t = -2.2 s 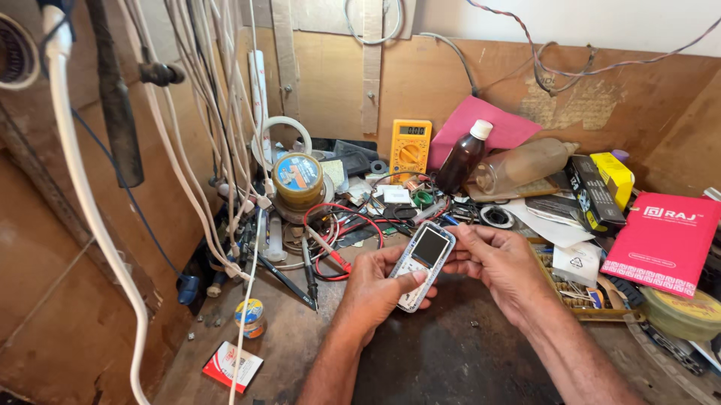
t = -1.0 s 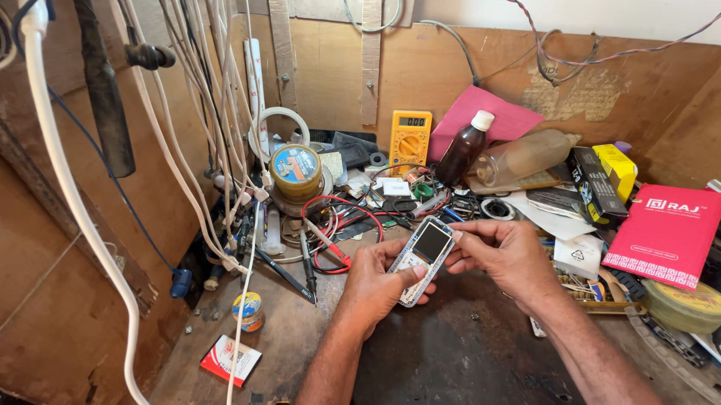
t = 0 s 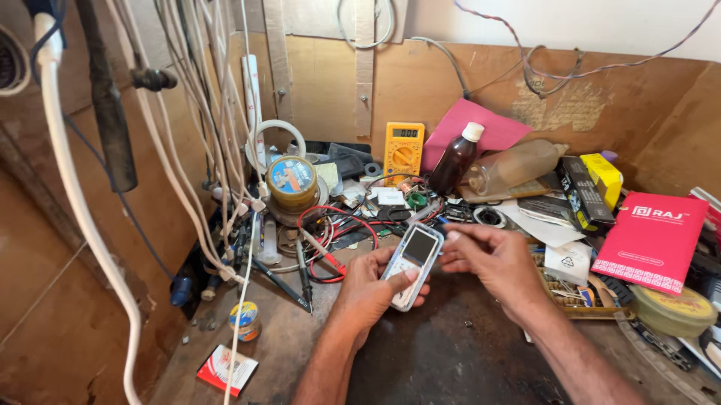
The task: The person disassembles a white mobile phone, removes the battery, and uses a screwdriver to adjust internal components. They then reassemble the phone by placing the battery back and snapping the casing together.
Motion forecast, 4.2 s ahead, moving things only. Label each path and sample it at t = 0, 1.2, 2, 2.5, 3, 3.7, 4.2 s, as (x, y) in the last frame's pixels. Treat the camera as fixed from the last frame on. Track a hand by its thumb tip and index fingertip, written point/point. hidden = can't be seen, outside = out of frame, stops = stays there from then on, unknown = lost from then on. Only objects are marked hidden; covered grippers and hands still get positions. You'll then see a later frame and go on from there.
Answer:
white mobile phone with exposed keypad board: (411, 266) (406, 258) (423, 276) (423, 283) stops
left hand: (415, 271)/(420, 260) (409, 266)/(405, 248) (407, 258)/(410, 249) (407, 259)/(411, 240) (408, 261)/(415, 248) stops
right hand: (454, 238)/(445, 229) (442, 264)/(438, 255) (444, 249)/(437, 236) (439, 253)/(430, 242) (439, 254)/(431, 247) stops

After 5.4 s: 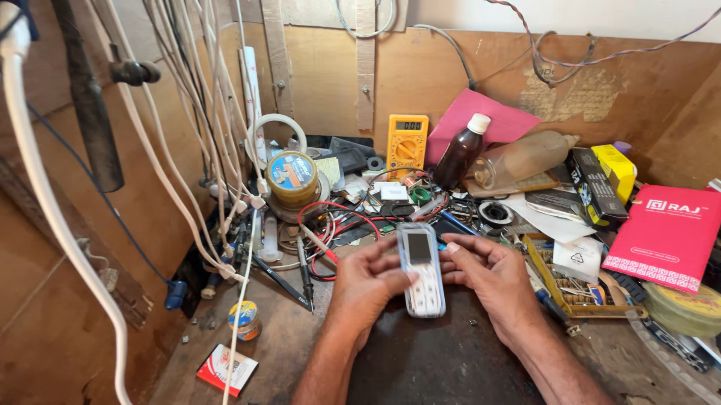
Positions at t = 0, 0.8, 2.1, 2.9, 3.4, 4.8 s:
white mobile phone with exposed keypad board: (421, 270) (416, 255) (418, 252) (418, 253) (418, 254) (396, 270)
left hand: (414, 279)/(402, 236) (419, 264)/(422, 263) (405, 256)/(421, 258) (412, 261)/(422, 262) (411, 261)/(420, 261) (403, 286)/(373, 231)
right hand: (452, 249)/(442, 238) (434, 266)/(428, 256) (444, 250)/(429, 266) (440, 264)/(427, 262) (438, 260)/(427, 259) (450, 262)/(445, 253)

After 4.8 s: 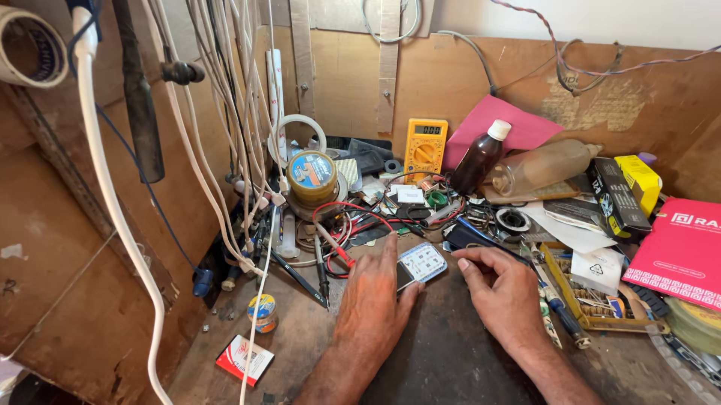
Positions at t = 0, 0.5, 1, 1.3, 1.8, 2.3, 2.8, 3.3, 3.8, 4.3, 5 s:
left hand: (416, 288)/(388, 232) (417, 290)/(389, 239) (417, 291)/(386, 240) (416, 291)/(386, 240) (415, 291)/(386, 242) (414, 291)/(387, 241) (416, 292)/(387, 240) (416, 291)/(388, 244) (415, 291)/(388, 243) (411, 290)/(401, 267) (413, 289)/(401, 265)
right hand: (464, 266)/(459, 256) (455, 259)/(447, 257) (446, 256)/(444, 258) (445, 254)/(444, 258) (445, 253)/(444, 259) (441, 254)/(444, 263) (437, 255)/(444, 264) (432, 250)/(437, 259) (426, 251)/(429, 255) (425, 263)/(423, 264) (416, 265)/(436, 263)

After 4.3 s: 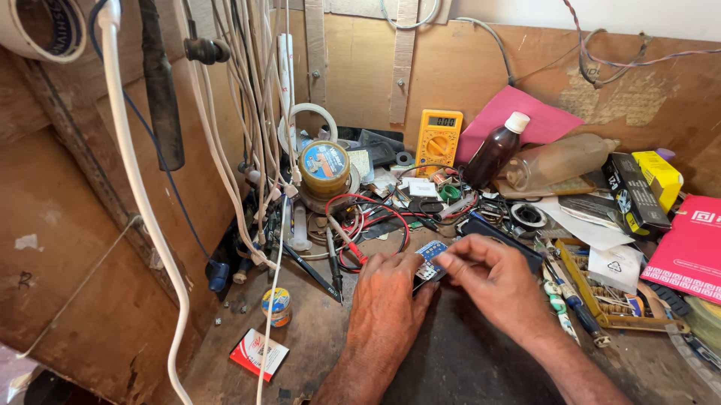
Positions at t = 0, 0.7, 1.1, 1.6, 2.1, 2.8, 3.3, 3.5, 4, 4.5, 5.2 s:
left hand: (431, 287)/(420, 263) (432, 286)/(420, 261) (431, 285)/(418, 261) (434, 288)/(418, 264) (431, 290)/(403, 233) (434, 289)/(418, 254) stops
right hand: (444, 259)/(442, 261) (431, 261)/(451, 259) (427, 259)/(452, 260) (439, 246)/(462, 255) (454, 238)/(446, 255) (444, 252)/(459, 258) (444, 253)/(459, 258) (443, 253)/(459, 258) (446, 253)/(460, 256) (448, 251)/(461, 257) (455, 249)/(467, 259)

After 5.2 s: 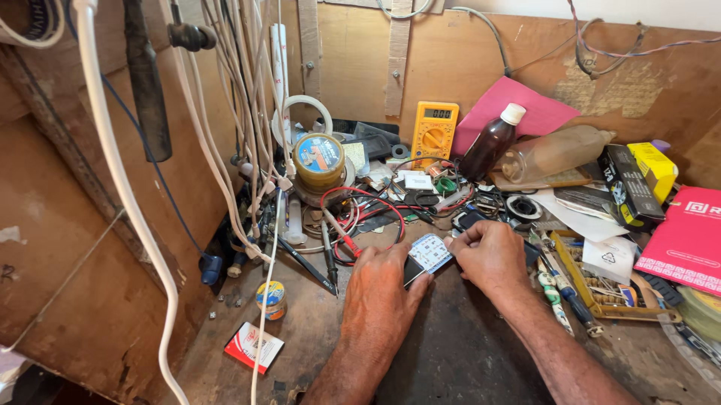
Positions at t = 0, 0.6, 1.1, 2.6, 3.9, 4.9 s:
left hand: (427, 282)/(408, 249) (426, 281)/(406, 242) (426, 279)/(405, 240) (428, 280)/(411, 247) (415, 284)/(429, 252) (416, 284)/(433, 246)
right hand: (448, 240)/(461, 250) (443, 258)/(442, 221) (437, 280)/(425, 246) (447, 272)/(445, 235) (455, 271)/(452, 238) (462, 272)/(453, 246)

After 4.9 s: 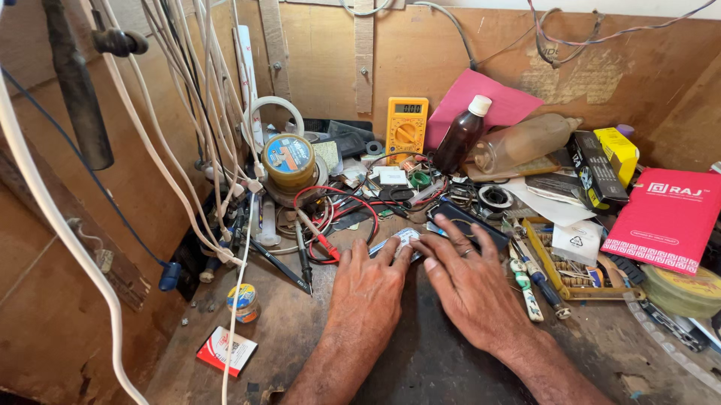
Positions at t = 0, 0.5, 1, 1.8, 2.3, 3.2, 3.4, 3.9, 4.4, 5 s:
left hand: (388, 278)/(403, 240) (389, 279)/(402, 241) (389, 279)/(402, 244) (391, 278)/(401, 240) (400, 275)/(379, 212) stops
right hand: (431, 264)/(423, 239) (427, 264)/(420, 231) (423, 265)/(418, 229) (421, 264)/(410, 232) (419, 272)/(410, 229) (431, 263)/(427, 229) (425, 267)/(418, 226) (418, 265)/(407, 232) (417, 268)/(406, 231) (422, 261)/(418, 224)

